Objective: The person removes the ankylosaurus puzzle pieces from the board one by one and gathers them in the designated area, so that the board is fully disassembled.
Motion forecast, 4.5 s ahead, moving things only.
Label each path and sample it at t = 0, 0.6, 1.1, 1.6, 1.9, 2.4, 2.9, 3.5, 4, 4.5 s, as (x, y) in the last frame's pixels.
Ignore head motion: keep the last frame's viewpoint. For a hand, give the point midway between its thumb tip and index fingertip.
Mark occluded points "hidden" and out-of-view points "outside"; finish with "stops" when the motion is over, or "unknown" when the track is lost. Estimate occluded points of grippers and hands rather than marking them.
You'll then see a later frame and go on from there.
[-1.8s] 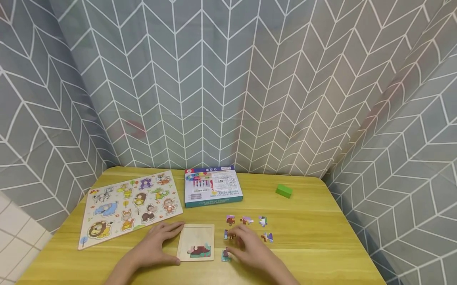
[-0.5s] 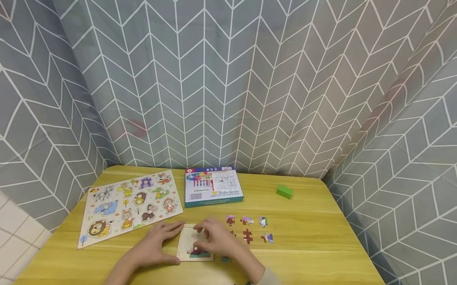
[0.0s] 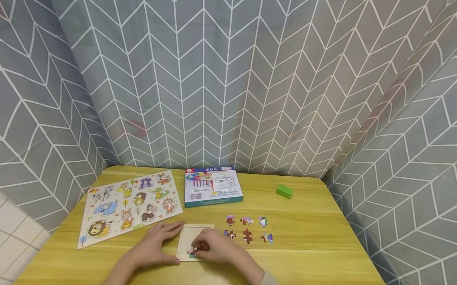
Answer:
brown and teal jigsaw edge piece: (195, 253) (195, 252) (194, 252) (195, 252) (195, 253) (195, 252) (194, 252) (203, 234) (221, 235) (242, 241)
right hand: (190, 253) (194, 253) (194, 253) (193, 254) (191, 256) (191, 255) (191, 254) (198, 236) (217, 237) (239, 243)

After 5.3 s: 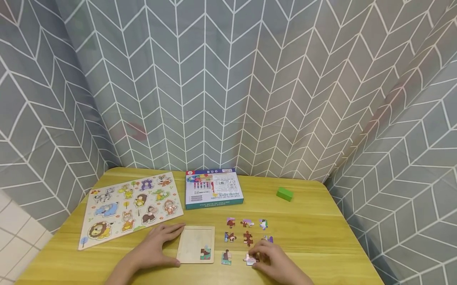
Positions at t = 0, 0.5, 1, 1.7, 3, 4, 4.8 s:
teal and brown jigsaw corner piece: (206, 253) (206, 253) (206, 253) (206, 253) (206, 253) (206, 253) (209, 241)
right hand: (247, 262) (247, 262) (242, 251) (213, 239) (201, 257) (202, 257) (205, 242)

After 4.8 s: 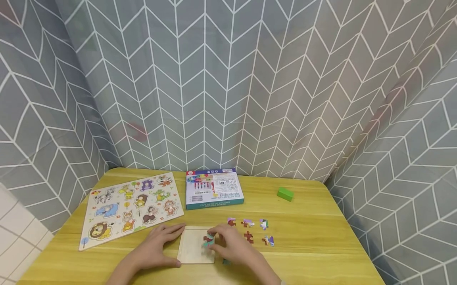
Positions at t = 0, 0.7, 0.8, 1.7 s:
teal and brown jigsaw corner piece: (209, 241) (246, 243) (252, 245) (273, 262)
right hand: (205, 242) (241, 244) (247, 246) (269, 265)

